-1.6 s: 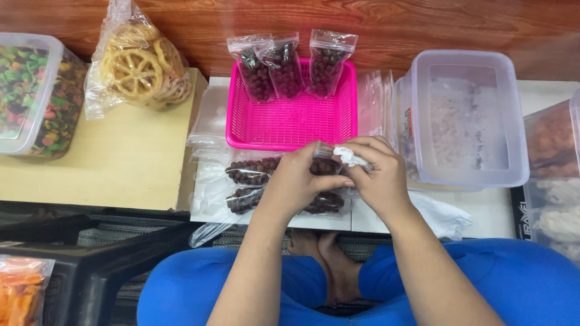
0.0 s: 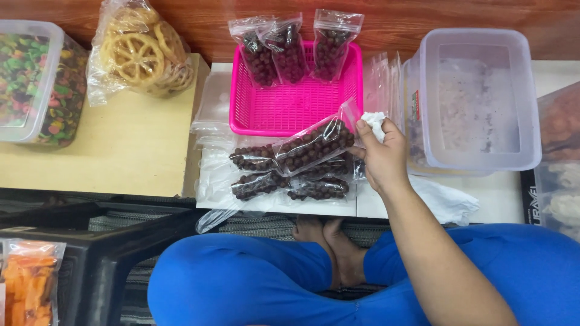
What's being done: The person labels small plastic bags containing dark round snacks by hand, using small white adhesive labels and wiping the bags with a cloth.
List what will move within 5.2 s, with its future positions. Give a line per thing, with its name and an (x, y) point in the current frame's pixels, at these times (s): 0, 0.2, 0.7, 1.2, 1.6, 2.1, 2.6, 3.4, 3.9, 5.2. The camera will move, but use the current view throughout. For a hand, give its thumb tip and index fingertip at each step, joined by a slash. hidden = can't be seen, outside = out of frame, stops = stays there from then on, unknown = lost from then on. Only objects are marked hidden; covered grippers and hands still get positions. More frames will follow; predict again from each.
crumpled white wiping cloth: (373, 124) (374, 122) (377, 123) (377, 120) (378, 122) (361, 129) (359, 136) (359, 138) (355, 141) (361, 137)
zip bag of dark round snacks: (315, 145) (316, 144) (318, 143) (318, 142) (315, 142) (322, 148) (327, 155) (328, 158) (326, 160) (328, 154)
left hand: (362, 272)/(381, 267) (349, 264)/(367, 258) (306, 233)/(327, 228) unknown
right hand: (361, 119)/(364, 117) (361, 117)/(365, 116) (362, 118)/(365, 118) (364, 119)/(368, 116) (363, 121)/(367, 119) (348, 130)/(344, 128) (356, 143)/(342, 139) (353, 143)/(339, 144) (349, 149)/(335, 146) (341, 143)/(347, 135)

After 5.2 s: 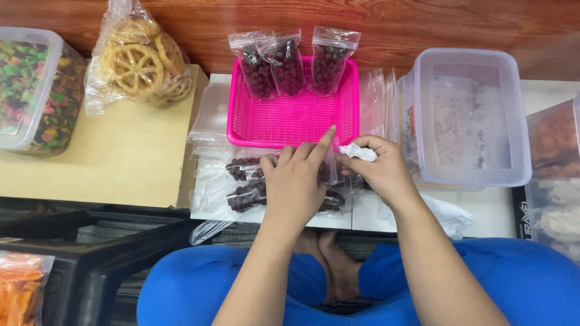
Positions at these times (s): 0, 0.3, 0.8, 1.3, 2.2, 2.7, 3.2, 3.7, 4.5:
crumpled white wiping cloth: (359, 152) (357, 151) (349, 152) (353, 154) (358, 146) (358, 153) (356, 157) (345, 156) (279, 180)
zip bag of dark round snacks: (326, 168) (327, 169) (323, 167) (326, 170) (328, 166) (329, 169) (318, 161) (316, 165) (313, 176)
zip bag of dark round snacks: (246, 168) (246, 168) (246, 168) (246, 168) (246, 168) (246, 168) (246, 168) (246, 168) (237, 180)
left hand: (316, 189)/(329, 133) (315, 188)/(328, 134) (314, 184)/(323, 131) (317, 186)/(336, 138) (329, 183)/(331, 121) (330, 190)/(337, 134) (325, 183)/(320, 118) (317, 182)/(316, 123) (244, 203)/(209, 169)
right hand: (339, 158)/(345, 150) (337, 157)/(343, 148) (337, 156)/(337, 148) (344, 157)/(339, 148) (350, 149)/(343, 144) (351, 160)/(343, 148) (349, 166)/(342, 149) (323, 157)/(327, 159) (263, 182)/(267, 175)

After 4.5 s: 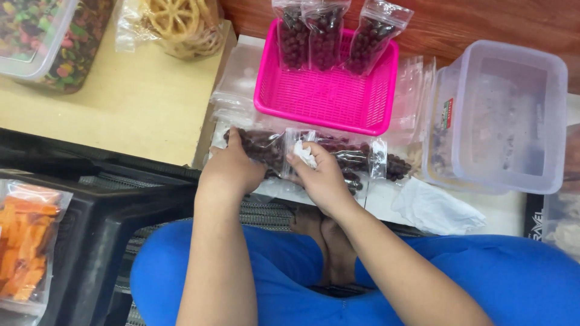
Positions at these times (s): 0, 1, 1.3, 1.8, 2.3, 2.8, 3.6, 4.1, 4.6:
crumpled white wiping cloth: (304, 154) (330, 145) (369, 114) (335, 42) (333, 37) (375, 111) (379, 154) (381, 149) (374, 125)
zip bag of dark round snacks: (324, 35) (324, 35) (324, 35) (324, 35) (324, 48) (345, 106) (342, 152) stops
zip bag of dark round snacks: (263, 148) (292, 145) (296, 139) (305, 138) (304, 136) (279, 133) stops
left hand: (265, 172)/(231, 133) (286, 140)/(257, 121) (309, 128)/(282, 110) (324, 119)/(294, 107) (327, 121)/(298, 105) (357, 108)/(343, 70) (370, 125)/(372, 124) (370, 126)/(372, 130) (353, 112)/(355, 121)
right hand: (289, 153)/(292, 148) (324, 141)/(320, 130) (369, 114)/(366, 89) (330, 39)/(335, 0) (328, 28)/(330, 21) (372, 88)/(373, 79) (373, 129)/(372, 125) (376, 122)/(373, 123) (375, 128)/(376, 115)

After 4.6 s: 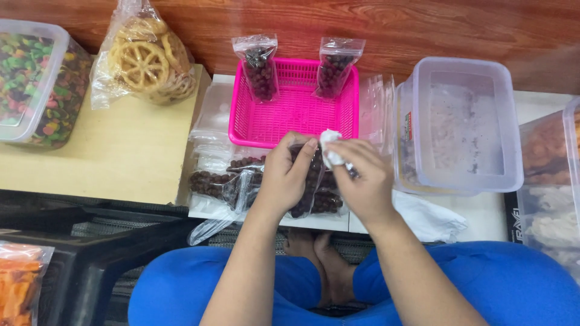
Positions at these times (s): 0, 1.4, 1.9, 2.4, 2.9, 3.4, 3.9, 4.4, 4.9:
crumpled white wiping cloth: (332, 148) (285, 160) (295, 168) (290, 168) (297, 161) (288, 157) (299, 157) (300, 141) (306, 161)
zip bag of dark round snacks: (308, 177) (293, 150) (282, 150) (275, 148) (286, 147) (281, 145) (282, 151) (283, 157) (298, 157)
left hand: (311, 139)/(316, 145) (266, 128)/(286, 134) (251, 137)/(267, 133) (241, 137)/(260, 133) (258, 138)/(272, 136) (246, 140)/(261, 136) (252, 138)/(267, 134) (245, 137)/(261, 132) (271, 140)/(282, 136)
right hand: (335, 150)/(332, 139) (292, 189)/(287, 156) (285, 204)/(293, 155) (277, 206)/(291, 155) (278, 205)/(294, 150) (270, 219)/(279, 162) (287, 199)/(296, 145) (290, 194)/(296, 144) (297, 185)/(302, 141)

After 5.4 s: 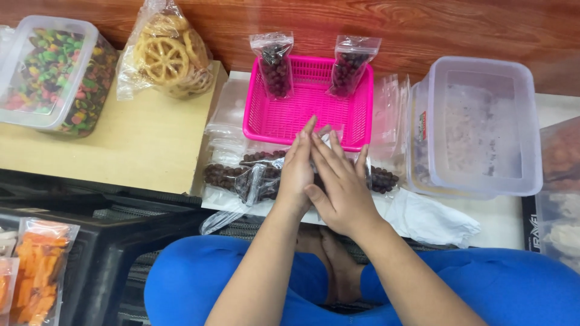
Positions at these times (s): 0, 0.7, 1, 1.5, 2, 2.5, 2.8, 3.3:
crumpled white wiping cloth: (326, 140) (306, 161) (319, 161) (319, 165) (307, 170) (316, 162) (322, 157) (356, 163)
zip bag of dark round snacks: (314, 165) (283, 145) (296, 153) (281, 154) (277, 151) (313, 159) (313, 167) (329, 178)
left hand: (298, 132)/(310, 118) (241, 128)/(252, 105) (250, 123)/(266, 103) (228, 137)/(239, 115) (234, 137)/(250, 116) (282, 128)/(294, 125) (308, 131)/(310, 132) (325, 138)/(327, 146)
right hand: (300, 187)/(306, 143) (287, 195)/(298, 149) (296, 186)/(315, 137) (299, 182)/(306, 147) (305, 176)/(301, 149) (304, 184)/(327, 132) (319, 167)/(322, 134) (352, 140)/(343, 133)

